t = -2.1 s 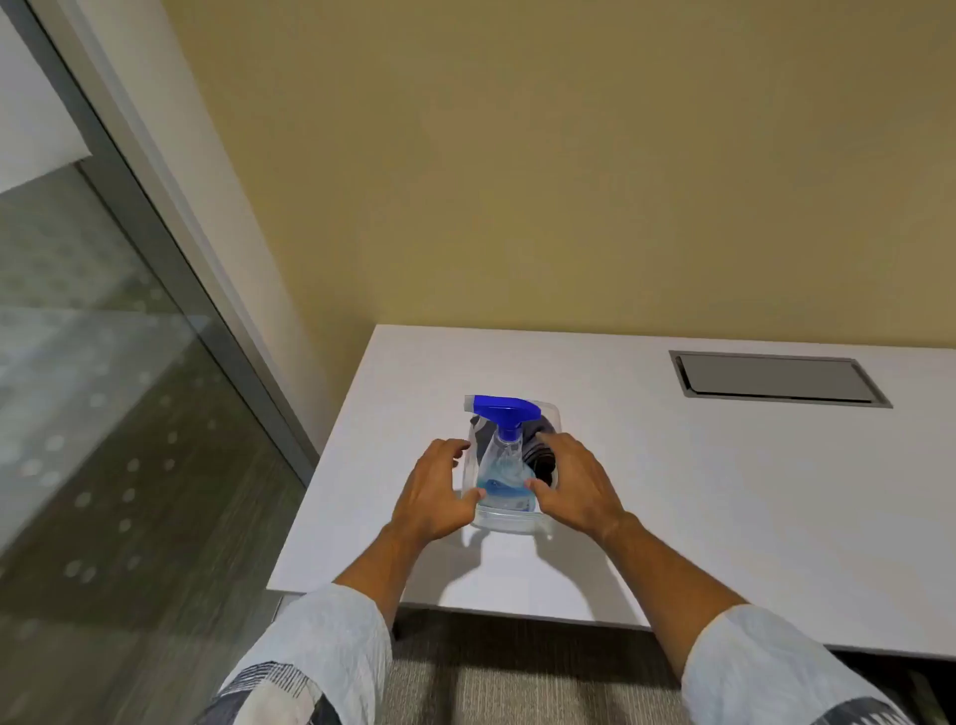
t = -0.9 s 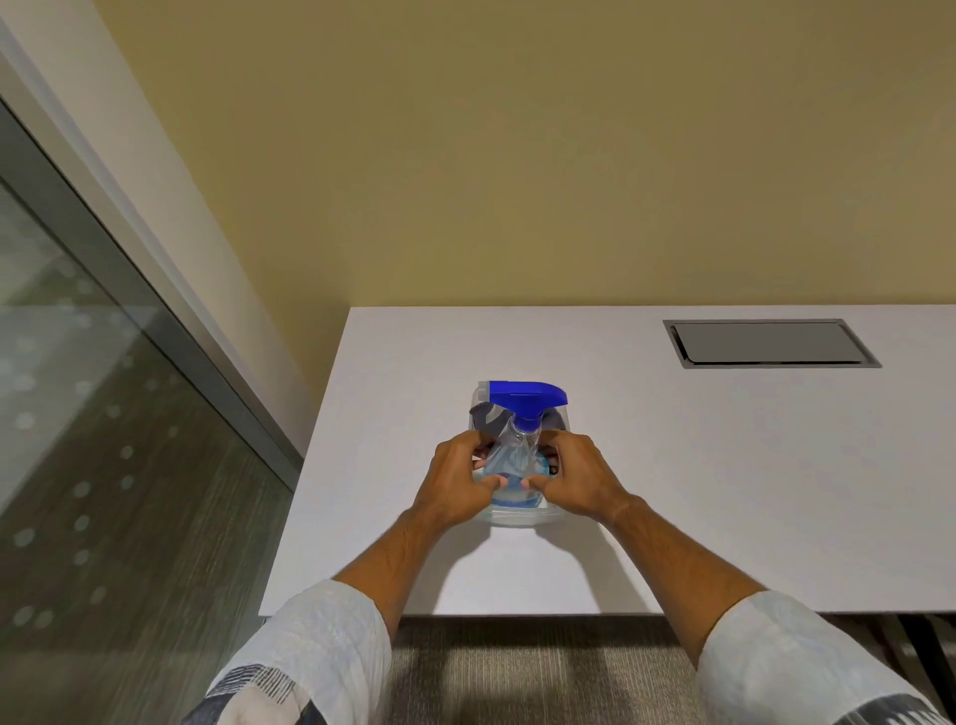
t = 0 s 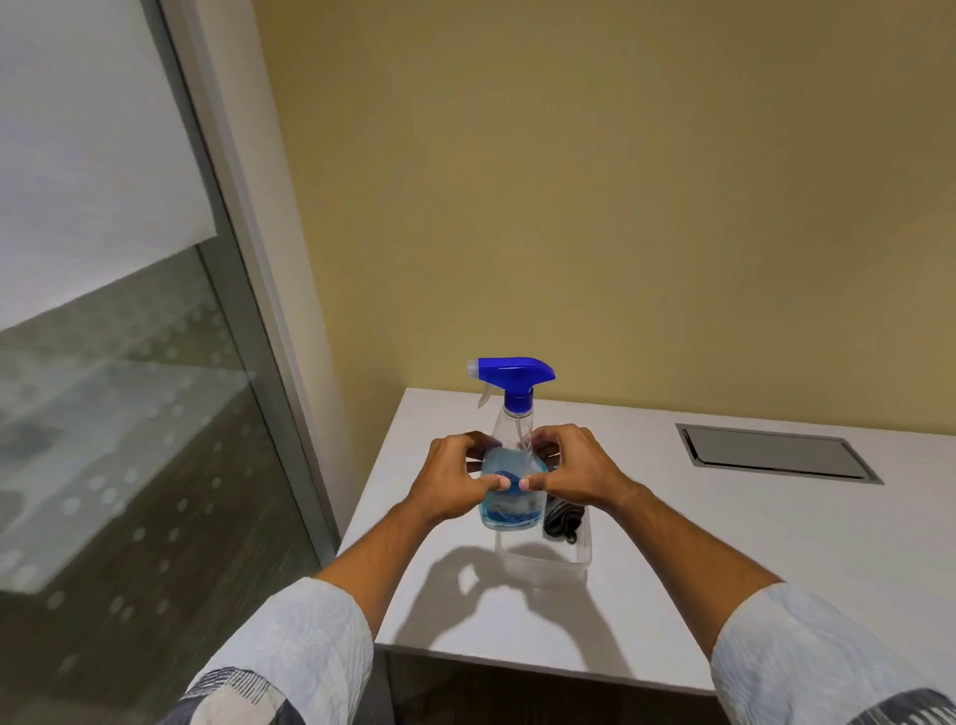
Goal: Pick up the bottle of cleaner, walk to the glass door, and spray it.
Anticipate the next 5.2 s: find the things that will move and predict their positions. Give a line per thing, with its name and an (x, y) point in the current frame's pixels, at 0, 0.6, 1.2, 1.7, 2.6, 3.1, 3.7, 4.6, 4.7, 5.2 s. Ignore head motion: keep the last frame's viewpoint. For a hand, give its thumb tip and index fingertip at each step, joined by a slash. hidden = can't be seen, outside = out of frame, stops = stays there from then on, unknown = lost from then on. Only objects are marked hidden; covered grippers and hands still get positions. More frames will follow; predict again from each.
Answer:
blue spray bottle of cleaner: (512, 451) (463, 552) outside hidden hidden hidden hidden hidden hidden hidden
left hand: (506, 483)/(495, 450) (463, 608)/(434, 561) outside unknown
right hand: (517, 486)/(523, 449) (485, 606)/(471, 548) outside unknown

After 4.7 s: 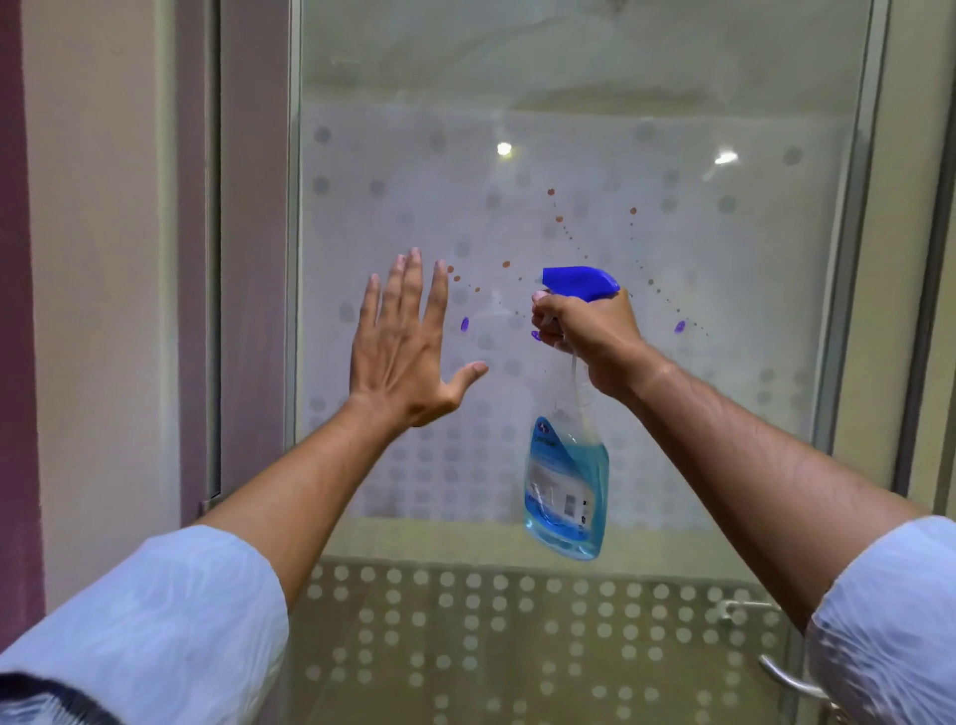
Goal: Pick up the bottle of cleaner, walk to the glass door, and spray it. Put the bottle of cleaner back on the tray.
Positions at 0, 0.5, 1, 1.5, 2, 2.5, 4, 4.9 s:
blue spray bottle of cleaner: (569, 425) (542, 338) (551, 317) (666, 349) (691, 453) (812, 617) outside hidden
left hand: (481, 358)/(432, 261) (456, 310)/(406, 219) (457, 306)/(409, 216) (497, 321)/(452, 233) (584, 416)/(549, 324) (768, 626)/(752, 524) outside unknown
right hand: (536, 296)/(543, 298) (518, 222)/(520, 224) (551, 200)/(547, 201) (659, 241)/(654, 239) (689, 341)/(678, 327) (809, 499)/(801, 471) unknown

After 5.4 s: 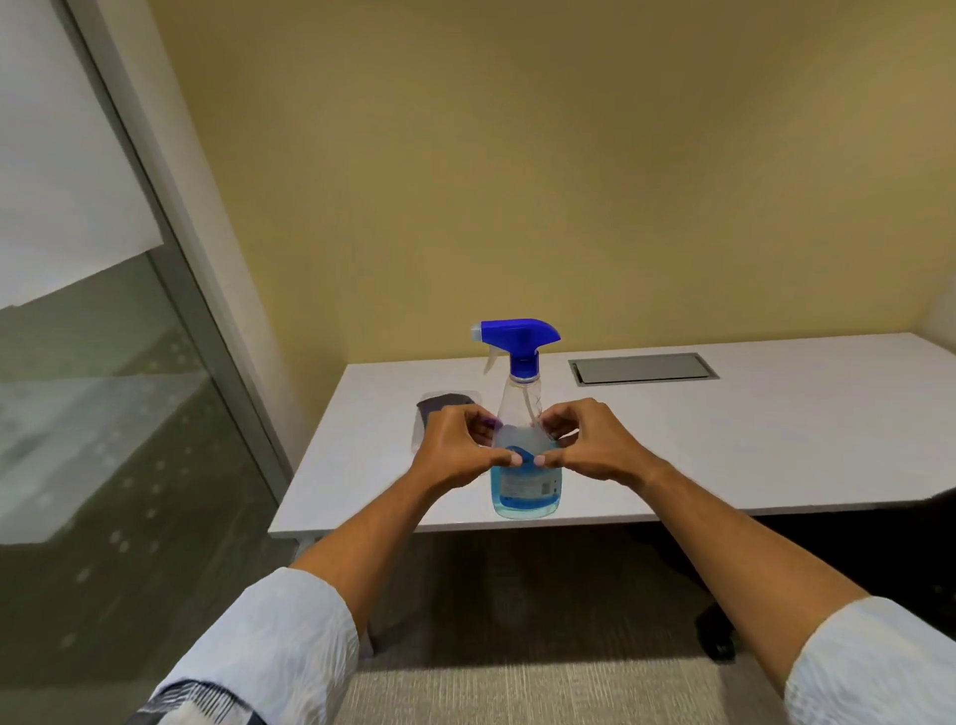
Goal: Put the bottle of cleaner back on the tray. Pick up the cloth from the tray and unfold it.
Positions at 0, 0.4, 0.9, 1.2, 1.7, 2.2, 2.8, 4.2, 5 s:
blue spray bottle of cleaner: (523, 429) (541, 399) (524, 396) (523, 407) (521, 409) (522, 410) (520, 401) stops
left hand: (521, 453)/(498, 429) (535, 417)/(524, 396) (519, 409)/(511, 394) (516, 418)/(509, 401) (517, 419)/(508, 406) (517, 419)/(505, 406) (513, 418)/(481, 383) (430, 406)/(431, 403) (426, 397)/(433, 397)
right hand: (531, 456)/(533, 431) (546, 419)/(550, 397) (527, 413)/(533, 395) (526, 422)/(532, 405) (525, 424)/(531, 408) (525, 423)/(532, 407) (508, 421)/(530, 397) (468, 401)/(471, 403) (464, 394)/(467, 397)

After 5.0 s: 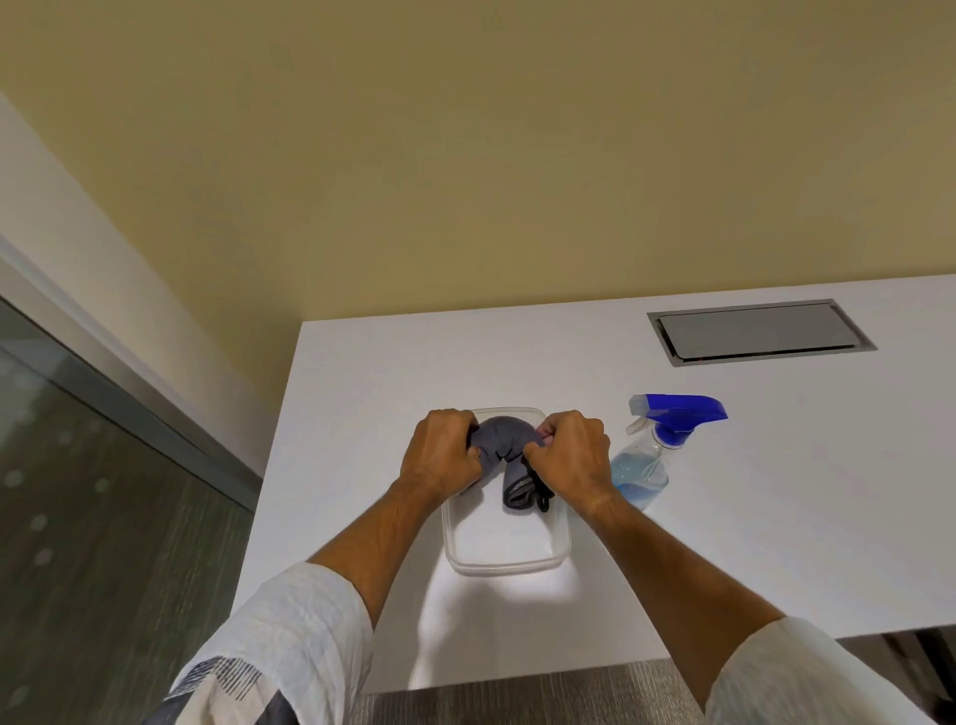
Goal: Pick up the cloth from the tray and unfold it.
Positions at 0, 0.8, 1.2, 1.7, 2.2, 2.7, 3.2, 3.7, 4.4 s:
dark grey cloth: (508, 448) (503, 448) (533, 483) (542, 497) (545, 456) (547, 449) (551, 435) (550, 496) outside
left hand: (461, 446)/(471, 437) (443, 401)/(471, 400) (463, 431)/(514, 423) (477, 419)/(512, 381) (488, 397)/(485, 330) (486, 405)/(451, 379) (449, 374)/(435, 343) (409, 434)/(390, 404) outside
right hand: (531, 440)/(537, 442) (534, 463)/(538, 456) (532, 386)/(490, 337) (548, 379)/(537, 376) (562, 369)/(547, 359) (600, 354)/(592, 341) (634, 337)/(615, 318) (633, 355)/(615, 333) (376, 547)/(356, 498)

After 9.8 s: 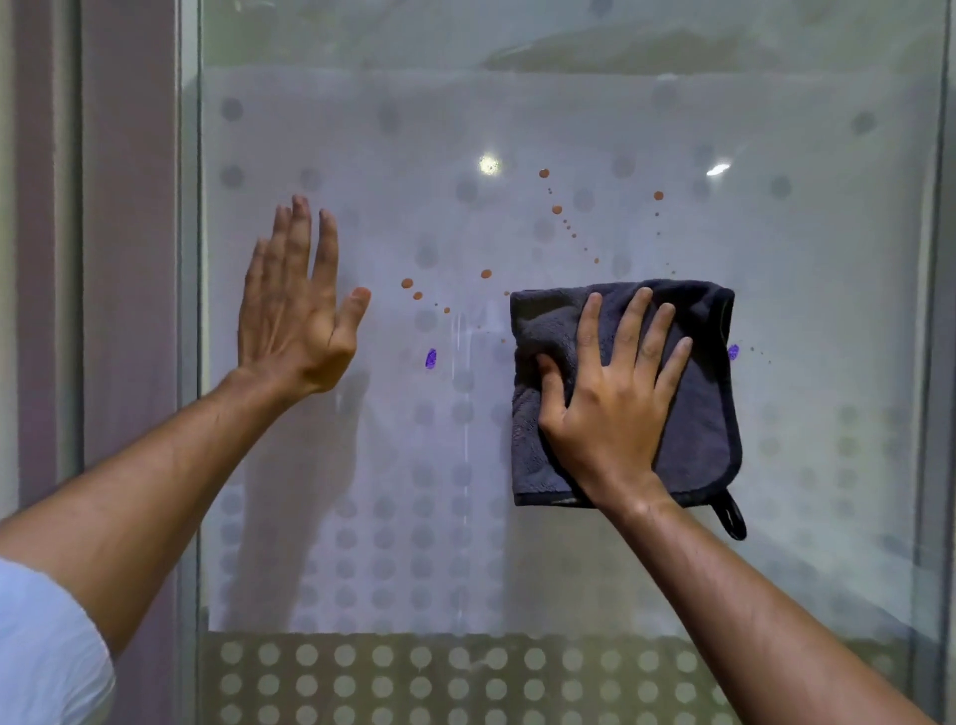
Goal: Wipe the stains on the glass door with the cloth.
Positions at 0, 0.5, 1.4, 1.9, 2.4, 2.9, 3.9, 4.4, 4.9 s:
dark grey cloth: (624, 393) (675, 374) (656, 379) (712, 358) (725, 367) (684, 356) (689, 384) (641, 277) (706, 323)
right hand: (551, 358)/(601, 298) (628, 325)/(662, 268) (603, 354)/(620, 288) (660, 329)/(675, 268) (672, 344)/(677, 280) (635, 338)/(643, 273) (634, 345)/(634, 298) (584, 226)/(587, 188) (659, 262)/(668, 217)

